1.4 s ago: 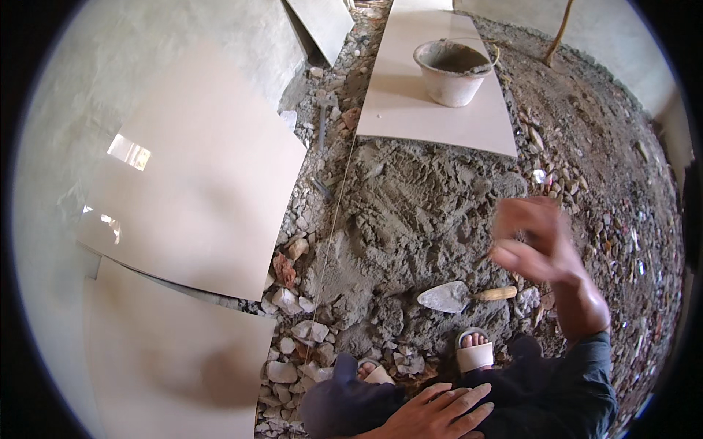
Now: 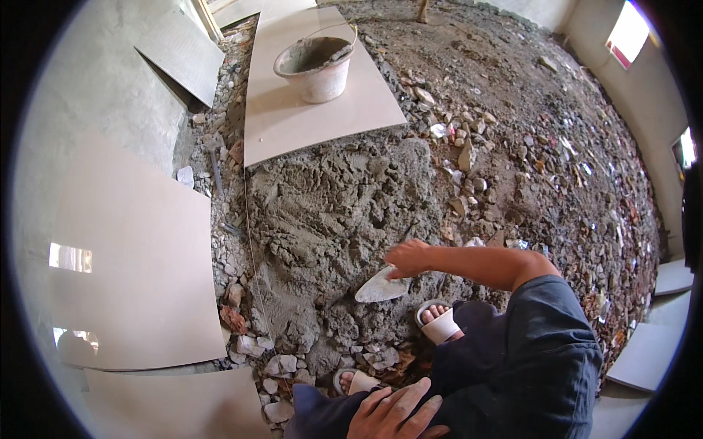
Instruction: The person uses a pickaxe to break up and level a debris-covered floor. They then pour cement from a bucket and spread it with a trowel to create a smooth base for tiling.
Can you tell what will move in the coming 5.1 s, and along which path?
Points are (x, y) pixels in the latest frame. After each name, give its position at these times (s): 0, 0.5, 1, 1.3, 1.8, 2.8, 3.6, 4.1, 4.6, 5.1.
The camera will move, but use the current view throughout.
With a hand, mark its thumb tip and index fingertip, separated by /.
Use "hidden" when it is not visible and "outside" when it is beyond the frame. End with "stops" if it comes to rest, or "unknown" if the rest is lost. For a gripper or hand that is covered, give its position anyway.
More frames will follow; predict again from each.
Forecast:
pointed trowel with wooden handle: (389, 283) (392, 282) (393, 281) (392, 279) (390, 279) (412, 268) (417, 281) (402, 289) (261, 315) outside
left hand: (448, 428)/(441, 398) (444, 421)/(439, 393) (441, 421)/(436, 391) (442, 423)/(438, 392) (441, 422)/(438, 393) (432, 411)/(423, 382) (426, 404)/(414, 376) (419, 396)/(408, 364) (327, 354)/(333, 335) outside
right hand: (386, 280)/(394, 265) (421, 284)/(418, 271) (426, 275)/(425, 272) (422, 282)/(425, 273) (420, 284)/(424, 277) (439, 270)/(444, 262) (446, 292)/(452, 283) (430, 300)/(434, 292) (310, 351)/(309, 333) outside

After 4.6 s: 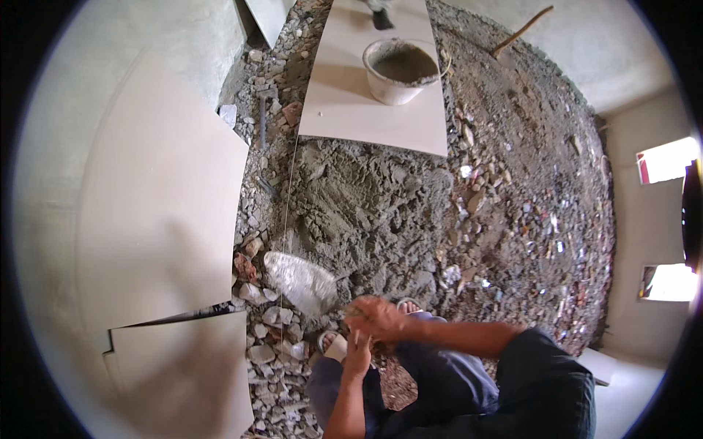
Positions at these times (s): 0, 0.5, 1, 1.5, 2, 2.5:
pointed trowel with wooden handle: (312, 291) (292, 419) outside outside outside (486, 397)
left hand: (363, 330)/(359, 315) outside outside outside outside outside
right hand: (353, 327)/(350, 313) (429, 404)/(417, 395) (501, 394)/(499, 390) (535, 410)/(522, 407) outside (492, 431)/(492, 425)

